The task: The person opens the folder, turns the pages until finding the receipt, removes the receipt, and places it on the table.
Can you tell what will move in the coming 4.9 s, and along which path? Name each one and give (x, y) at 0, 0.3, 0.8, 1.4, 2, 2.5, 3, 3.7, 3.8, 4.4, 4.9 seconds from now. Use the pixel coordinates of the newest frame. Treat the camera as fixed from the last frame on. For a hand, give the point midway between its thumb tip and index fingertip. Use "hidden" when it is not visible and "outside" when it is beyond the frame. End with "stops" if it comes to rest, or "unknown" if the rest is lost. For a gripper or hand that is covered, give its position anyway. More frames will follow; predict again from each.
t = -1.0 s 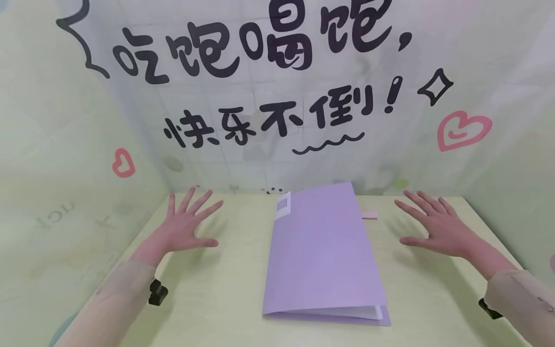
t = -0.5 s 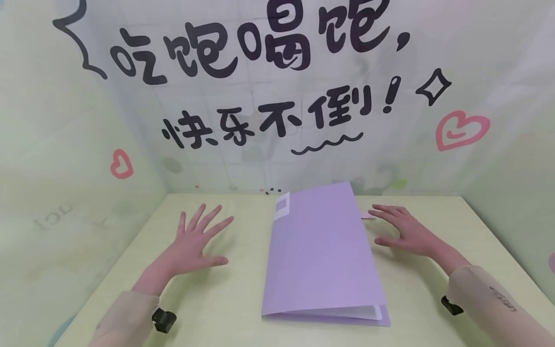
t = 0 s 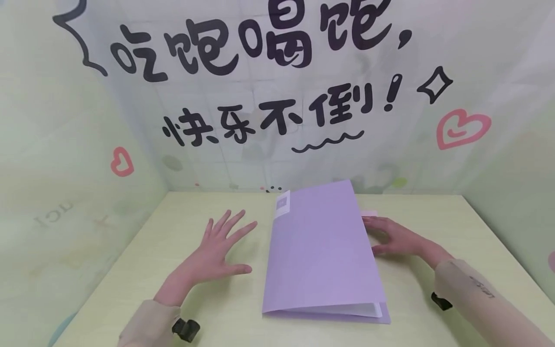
purple folder: (322, 251) (322, 251) (322, 251) (321, 251) (316, 248) (297, 249) (284, 249) (272, 247) (271, 247) (268, 250) (268, 254)
left hand: (247, 246) (261, 249) (290, 272) (314, 294) (290, 286) (260, 275) (241, 270) (209, 268) (201, 266) (156, 268) (149, 280)

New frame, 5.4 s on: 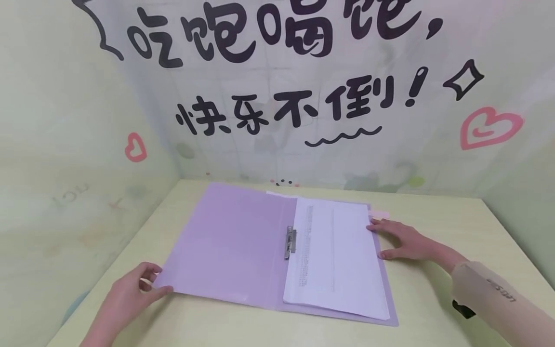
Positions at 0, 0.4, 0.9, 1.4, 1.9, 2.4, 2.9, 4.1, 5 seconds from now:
left hand: (161, 281) (170, 276) (179, 274) (190, 270) (189, 270) (185, 273) stops
right hand: (365, 242) (365, 241) (365, 241) (365, 239) (355, 211) (353, 214) (353, 214) (353, 213) (359, 211)

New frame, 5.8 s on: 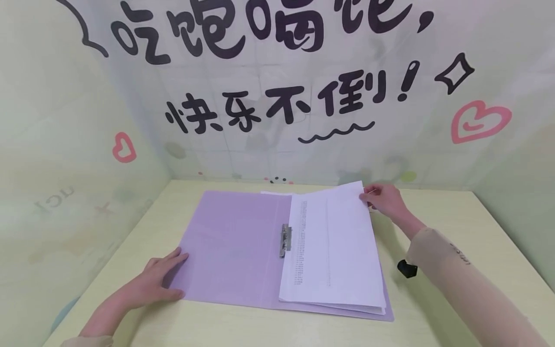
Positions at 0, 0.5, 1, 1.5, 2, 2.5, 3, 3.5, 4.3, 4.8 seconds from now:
white printed page: (331, 246) (331, 242) (314, 230) (285, 228) (257, 234) (248, 241) (251, 244) stops
left hand: (179, 275) (179, 275) (179, 275) (179, 275) (179, 276) (180, 275) (181, 275) (182, 276) (186, 269) (205, 274)
right hand: (354, 195) (346, 184) (315, 160) (269, 161) (241, 178) (235, 198) (234, 211) (235, 213) (238, 218) (239, 218)

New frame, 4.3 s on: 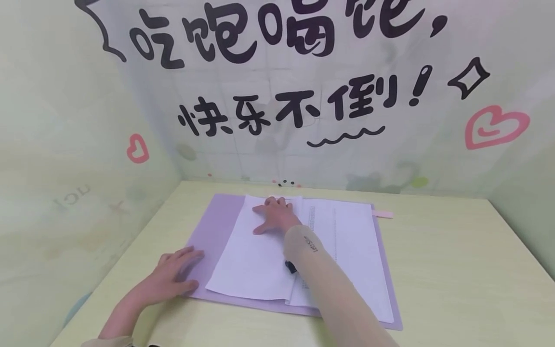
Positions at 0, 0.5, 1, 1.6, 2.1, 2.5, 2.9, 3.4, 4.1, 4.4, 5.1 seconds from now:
left hand: (195, 269) (212, 275) (217, 278) stops
right hand: (246, 220) (247, 220) (246, 220) (248, 219) (272, 195) (313, 192) (344, 197) (359, 212) (360, 219) stops

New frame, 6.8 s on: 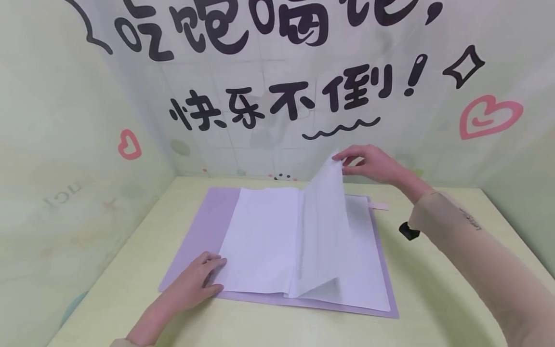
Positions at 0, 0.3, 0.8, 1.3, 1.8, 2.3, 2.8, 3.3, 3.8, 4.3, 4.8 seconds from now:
white printed page: (324, 232) (315, 230) (299, 227) (275, 230) (256, 235) (252, 240) (255, 243) stops
right hand: (330, 166) (313, 160) (287, 157) (256, 162) (239, 180) (236, 199) (236, 208) (237, 208) (239, 213) stops

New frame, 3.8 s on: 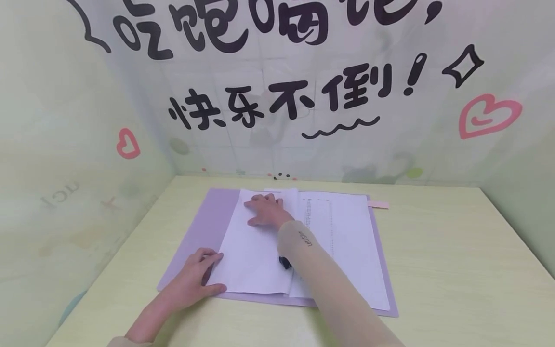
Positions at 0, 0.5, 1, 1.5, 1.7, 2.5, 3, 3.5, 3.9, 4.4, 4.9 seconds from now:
right hand: (239, 212) (239, 212) (239, 212) (243, 209) (253, 196) (336, 181) (352, 198) (356, 208) stops

